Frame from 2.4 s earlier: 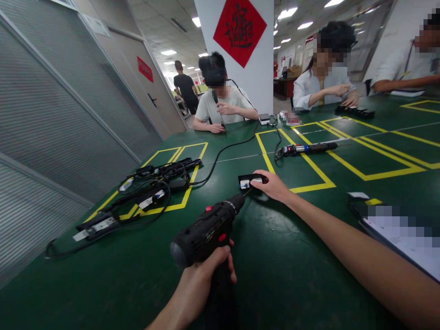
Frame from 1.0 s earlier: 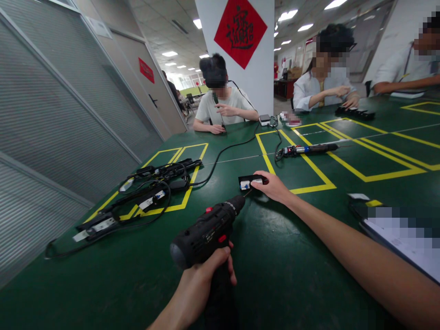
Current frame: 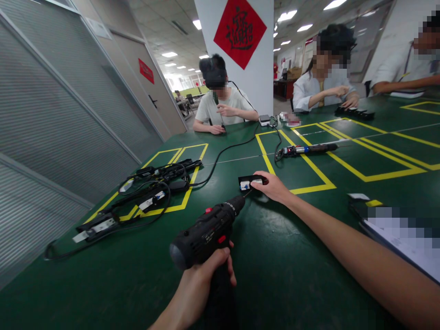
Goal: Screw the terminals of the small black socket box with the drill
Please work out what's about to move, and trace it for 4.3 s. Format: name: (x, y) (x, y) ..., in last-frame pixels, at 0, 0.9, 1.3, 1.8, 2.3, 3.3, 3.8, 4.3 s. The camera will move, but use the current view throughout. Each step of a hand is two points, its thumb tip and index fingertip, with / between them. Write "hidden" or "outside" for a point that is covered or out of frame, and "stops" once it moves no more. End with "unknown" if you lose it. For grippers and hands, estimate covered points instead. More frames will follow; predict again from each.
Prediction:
black cordless drill: (209, 238) (209, 239) (209, 239) (207, 242) (227, 269) (268, 280) (270, 280) (272, 281)
left hand: (212, 245)/(216, 245) (211, 244)/(215, 245) (211, 244)/(216, 246) (209, 246)/(215, 246) (214, 281)/(215, 268) outside/(241, 269) outside/(243, 272) (228, 324)/(245, 271)

